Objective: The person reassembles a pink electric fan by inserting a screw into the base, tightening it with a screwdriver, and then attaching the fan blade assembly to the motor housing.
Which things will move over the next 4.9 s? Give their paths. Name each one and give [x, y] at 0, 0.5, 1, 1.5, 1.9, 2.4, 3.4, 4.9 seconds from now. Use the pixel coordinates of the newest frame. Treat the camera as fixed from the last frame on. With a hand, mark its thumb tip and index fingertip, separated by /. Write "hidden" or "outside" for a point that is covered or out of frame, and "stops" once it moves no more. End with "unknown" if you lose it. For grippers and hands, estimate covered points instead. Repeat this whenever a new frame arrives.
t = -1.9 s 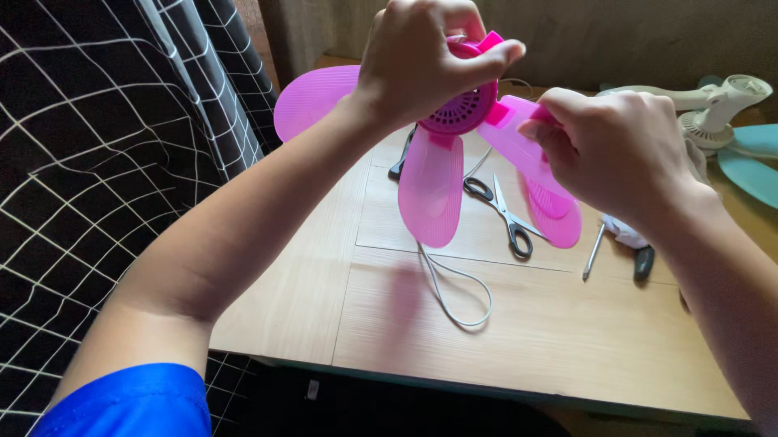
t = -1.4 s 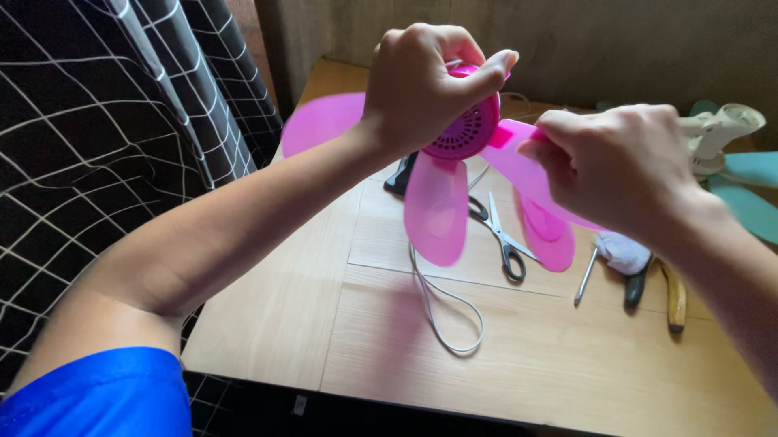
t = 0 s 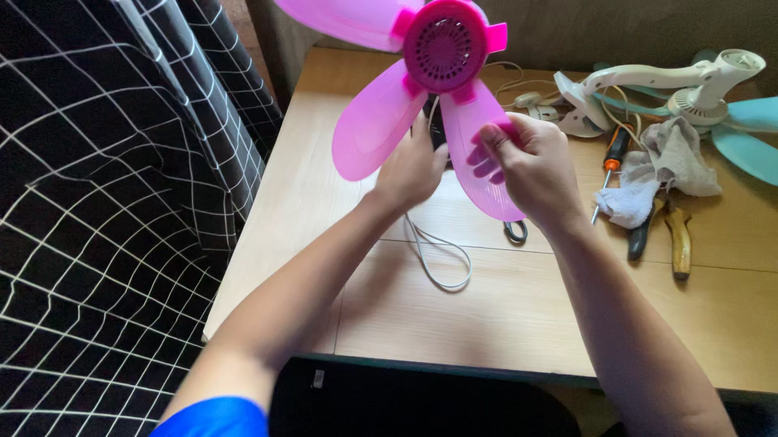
pink electric fan: [445, 49] [466, 18] outside outside outside [526, 22] outside outside
pink fan blade: [540, 171] [540, 171] [540, 171] [540, 171] [548, 169] [566, 197] [567, 181] [502, 191]
left hand: [440, 149]/[422, 105] [451, 110]/[426, 94] [404, 106]/[397, 87] [456, 105]/[449, 87] [353, 62]/[371, 48] [385, 128]/outside outside [484, 56]/outside
right hand: [481, 127]/[475, 144] [484, 106]/[467, 125] [434, 81]/[410, 79] [441, 84]/[435, 74] [537, 145]/[556, 140] [557, 159]/[577, 144] [540, 43]/[549, 32] [523, 177]/[516, 187]

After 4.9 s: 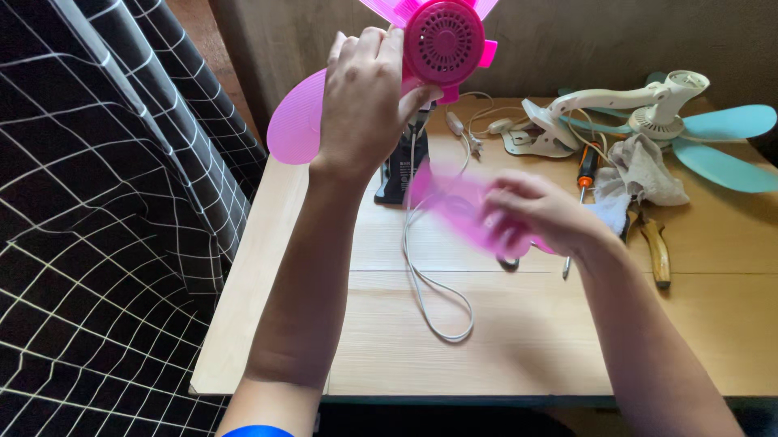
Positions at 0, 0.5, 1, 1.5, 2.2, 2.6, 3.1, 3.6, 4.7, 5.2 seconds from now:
pink fan blade: [468, 212] [475, 158] [475, 162] [467, 156] [503, 131] [504, 133] [488, 147] [466, 153] [414, 163] [400, 161]
pink fan blade: [543, 245] [543, 245] [543, 245] [543, 245] [543, 245] [543, 245] [543, 245] [543, 245] [520, 146] [498, 126]
left hand: [439, 94]/[400, 37] [441, 89]/[396, 42] [442, 87]/[394, 38] [442, 86]/[397, 35] [443, 49]/[402, 31] [450, 56]/[386, 36] [451, 66]/[403, 40] [456, 60]/[424, 9] [463, 70]/[453, 5] [455, 64]/[447, 18]
right hand: [489, 198]/[484, 208] [505, 168]/[505, 165] [499, 171]/[499, 169] [492, 163]/[490, 161] [502, 103]/[496, 103] [487, 103]/[487, 110] [483, 100]/[479, 112] [465, 120]/[458, 135] [531, 130]/[531, 128] [506, 102]/[504, 101]

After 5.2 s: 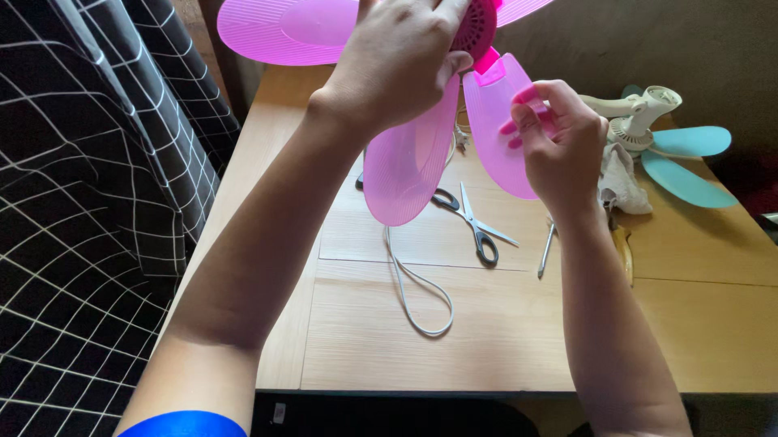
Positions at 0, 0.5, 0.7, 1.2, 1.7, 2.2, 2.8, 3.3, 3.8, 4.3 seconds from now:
pink electric fan: [462, 29] [464, 25] [462, 25] [448, 26] [444, 30] [436, 49] [434, 59] [430, 68] [430, 56] [417, 44]
pink fan blade: [407, 155] [410, 155] [408, 155] [385, 152] [390, 149] [407, 145] stops
pink fan blade: [506, 126] [507, 131] [507, 128] [500, 118] [508, 109] [513, 118] [514, 129] [504, 136] [503, 125] [501, 116]
left hand: [470, 56]/[467, 5] [469, 55]/outside [467, 53]/outside [455, 48]/[464, 8] [457, 49]/[456, 22] unknown
right hand: [517, 102]/[515, 101] [515, 104]/[515, 103] [516, 103]/[514, 102] [499, 92]/[494, 91] [502, 83]/[498, 84] [505, 93]/[503, 94] [500, 94]/[501, 101] [494, 92]/[495, 100] [500, 101]/[511, 94] [566, 148]/[555, 151]

